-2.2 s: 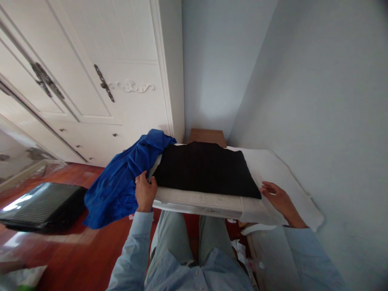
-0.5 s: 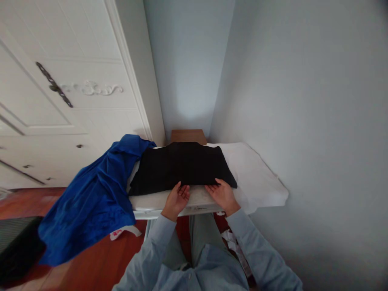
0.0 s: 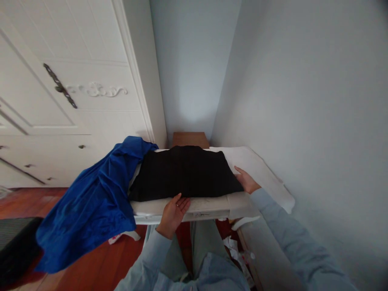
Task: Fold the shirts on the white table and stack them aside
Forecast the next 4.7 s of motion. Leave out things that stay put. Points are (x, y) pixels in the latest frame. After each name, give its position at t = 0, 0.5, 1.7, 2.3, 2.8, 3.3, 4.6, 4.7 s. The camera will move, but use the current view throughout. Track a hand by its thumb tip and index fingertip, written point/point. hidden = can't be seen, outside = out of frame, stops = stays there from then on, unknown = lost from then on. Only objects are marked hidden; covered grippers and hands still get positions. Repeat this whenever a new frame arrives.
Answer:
black shirt: (186, 173) (189, 174) (220, 176) (289, 162) (259, 171) (256, 180) (260, 192) (259, 191)
left hand: (181, 195)/(179, 193) (137, 187)/(139, 183) (164, 166)/(164, 163) (210, 138)/(211, 136) (217, 137)/(215, 138) unknown
right hand: (232, 167)/(228, 175) (213, 153)/(214, 155) (249, 143)/(240, 145) (352, 128)/(346, 129) (309, 181)/(313, 191) (301, 198)/(304, 205) (286, 228)/(287, 227) (285, 230)/(286, 229)

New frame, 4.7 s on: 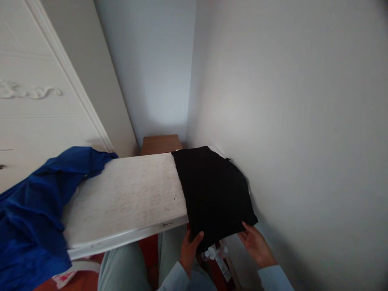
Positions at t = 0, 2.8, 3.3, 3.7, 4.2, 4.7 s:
black shirt: (212, 192) (205, 184) (202, 182) (204, 179) stops
right hand: (241, 223)/(243, 221) (181, 150)/(178, 149) (182, 148)/(179, 147) (214, 163)/(214, 158) (217, 163)/(219, 158) (207, 159)/(207, 154)

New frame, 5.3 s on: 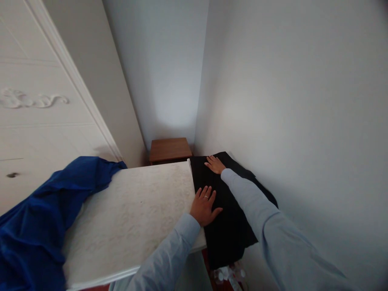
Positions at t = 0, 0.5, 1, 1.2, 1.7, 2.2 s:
left hand: (222, 209)/(216, 191) (219, 203)/(214, 191) (218, 202)/(215, 191) (218, 202)/(214, 191) (217, 201)/(214, 191) (201, 205)/(203, 197)
right hand: (205, 163)/(206, 158) (191, 166)/(191, 161) (227, 181)/(229, 173) (244, 192)/(247, 184) (259, 204)/(256, 194) (246, 233)/(243, 245)

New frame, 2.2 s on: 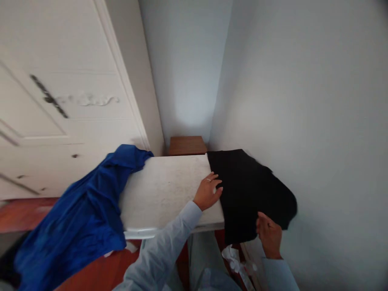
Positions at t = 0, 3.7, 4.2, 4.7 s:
blue work shirt with reflective stripe: (82, 217) (156, 194) (166, 207) (171, 213)
right hand: (259, 211)/(255, 224) (247, 111)/(247, 102) unknown

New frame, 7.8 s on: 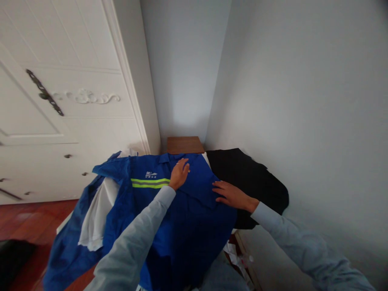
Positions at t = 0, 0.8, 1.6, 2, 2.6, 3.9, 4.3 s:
blue work shirt with reflective stripe: (179, 210) (179, 210) (175, 212) (170, 214) (172, 219) (159, 218) (159, 218)
left hand: (187, 164)/(189, 159) (200, 182)/(197, 174) (141, 163)/(126, 156) (117, 161)/(119, 164) (125, 195)/(124, 179) (123, 201)/(123, 193) (136, 209)/(130, 200)
right hand: (216, 200)/(211, 192) (199, 169)/(196, 161) (201, 197)/(198, 184) (185, 214)/(181, 201) (170, 187)/(167, 175) (132, 168)/(129, 160) (127, 178)/(127, 171)

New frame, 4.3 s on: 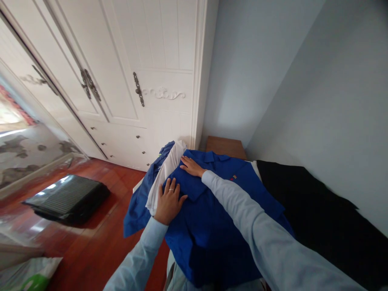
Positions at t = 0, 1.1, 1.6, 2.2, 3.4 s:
blue work shirt with reflective stripe: (209, 214) (209, 214) (211, 217) (215, 216) (212, 228)
left hand: (186, 195)/(182, 185) (170, 187)/(161, 179) (165, 177)/(165, 177) (167, 223)/(151, 214) (151, 240)/(150, 243)
right hand: (179, 165)/(178, 159) (205, 197)/(200, 179) (192, 198)/(189, 184) (220, 223)/(211, 212) (288, 277)/(280, 269)

